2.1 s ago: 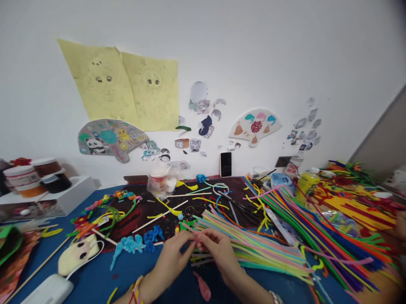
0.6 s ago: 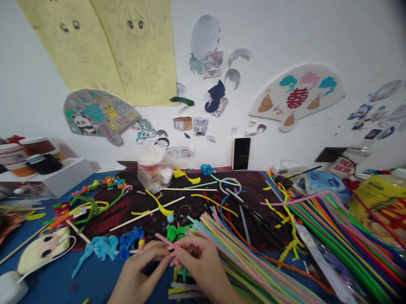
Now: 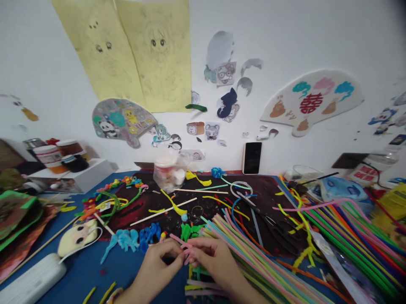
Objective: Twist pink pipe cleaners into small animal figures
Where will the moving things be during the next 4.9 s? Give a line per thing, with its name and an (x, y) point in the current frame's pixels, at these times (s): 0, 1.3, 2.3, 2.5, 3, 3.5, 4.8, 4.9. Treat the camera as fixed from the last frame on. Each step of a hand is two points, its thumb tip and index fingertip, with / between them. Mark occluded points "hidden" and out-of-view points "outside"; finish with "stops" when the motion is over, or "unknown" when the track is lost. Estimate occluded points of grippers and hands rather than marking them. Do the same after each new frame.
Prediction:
partly twisted pink pipe cleaner: (188, 251) (183, 269) (185, 262) (186, 261) (186, 262) (185, 258) stops
left hand: (184, 253)/(184, 264) (181, 279)/(187, 283) (185, 259)/(187, 273) (185, 255)/(187, 271) (189, 266)/(191, 275) (187, 265)/(191, 270) (186, 269)/(188, 267) (186, 266)/(186, 268)
right hand: (188, 250)/(185, 245) (179, 272)/(180, 275) (185, 260)/(186, 250) (186, 258)/(188, 250) (186, 257)/(187, 251) (188, 254)/(188, 248) stops

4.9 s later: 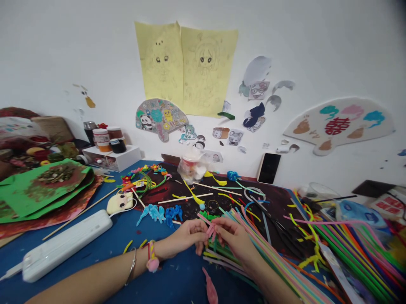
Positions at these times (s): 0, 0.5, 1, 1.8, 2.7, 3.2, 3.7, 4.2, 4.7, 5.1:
left hand: (210, 237)/(209, 239) (209, 232)/(208, 240) (211, 230)/(211, 241) (209, 232)/(214, 245) (211, 228)/(209, 236) (212, 230)/(211, 231) (206, 235)/(210, 237) (211, 232)/(212, 237) (212, 234)/(209, 242) (211, 230)/(208, 246)
right hand: (214, 226)/(212, 225) (214, 226)/(212, 225) (211, 228)/(209, 225) (210, 231)/(205, 231) (209, 234)/(207, 240) (212, 229)/(210, 233) (212, 229)/(211, 231) stops

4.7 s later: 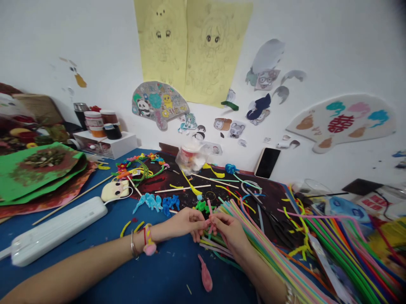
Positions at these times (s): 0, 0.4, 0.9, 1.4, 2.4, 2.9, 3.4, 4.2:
left hand: (210, 223)/(206, 231) (209, 220)/(205, 235) (208, 218)/(207, 221) (208, 220)/(206, 225) (212, 221)/(210, 223) (210, 220)/(209, 228) (212, 226)/(210, 222) (208, 222)/(206, 221)
right hand: (211, 217)/(209, 219) (213, 217)/(209, 221) (210, 221)/(206, 224) (205, 225)/(203, 228) (212, 215)/(211, 219) (211, 216)/(208, 218) (210, 217)/(207, 220) (206, 221)/(205, 221)

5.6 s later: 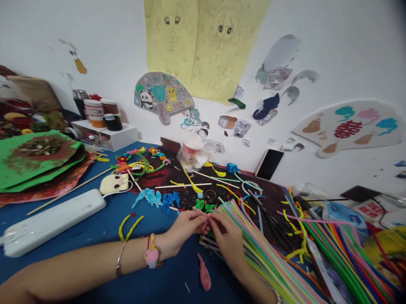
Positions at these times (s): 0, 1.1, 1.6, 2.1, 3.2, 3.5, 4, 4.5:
right hand: (213, 219)/(208, 218) (213, 218)/(207, 215) (211, 220)/(208, 220) (212, 220)/(208, 222) (210, 223)/(208, 227) stops

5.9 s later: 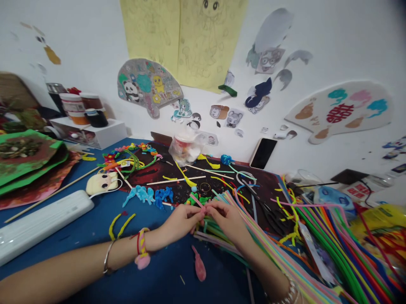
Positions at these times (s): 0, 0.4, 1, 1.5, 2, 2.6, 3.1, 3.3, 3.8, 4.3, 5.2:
partly twisted pink pipe cleaner: (204, 210) (203, 210) (204, 208) (204, 210) (205, 210) (204, 210) (208, 208) (209, 209) (217, 213) (229, 188) (217, 187)
left hand: (208, 213)/(205, 227) (204, 212)/(203, 226) (204, 209)/(207, 220) (205, 210)/(206, 215) (206, 213)/(208, 219) (206, 213)/(200, 226) (205, 214)/(203, 226) (208, 215)/(206, 226) (216, 212)/(220, 224) (227, 192)/(227, 205) (215, 189)/(215, 201)
right hand: (208, 208)/(204, 211) (206, 211)/(204, 213) (206, 210)/(202, 212) (204, 215)/(203, 220) (206, 213)/(205, 219) (207, 211)/(202, 214) (206, 210)/(206, 213) (207, 207)/(208, 212) (215, 203)/(214, 211) (229, 177)/(227, 183) (217, 187)/(216, 190)

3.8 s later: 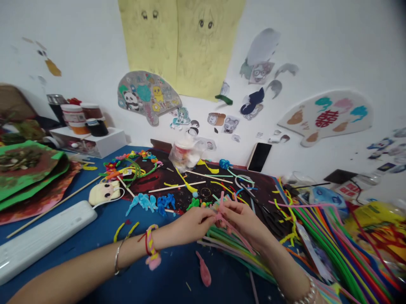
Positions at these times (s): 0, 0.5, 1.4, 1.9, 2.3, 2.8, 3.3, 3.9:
partly twisted pink pipe cleaner: (220, 216) (231, 191) (220, 192) (215, 190) (220, 189) (217, 191) (213, 196) (209, 197)
left hand: (219, 216)/(222, 227) (229, 195)/(230, 208) (218, 193)/(217, 205) (215, 191)/(213, 202) (218, 193)/(219, 203) (217, 186)/(211, 197) (214, 194)/(206, 203) (213, 188)/(207, 196)
right hand: (218, 207)/(217, 214) (231, 182)/(228, 187) (220, 191)/(218, 194) (215, 188)/(215, 194) (216, 185)/(216, 190) (224, 184)/(220, 188) (217, 197)/(211, 195) (208, 197)/(208, 194)

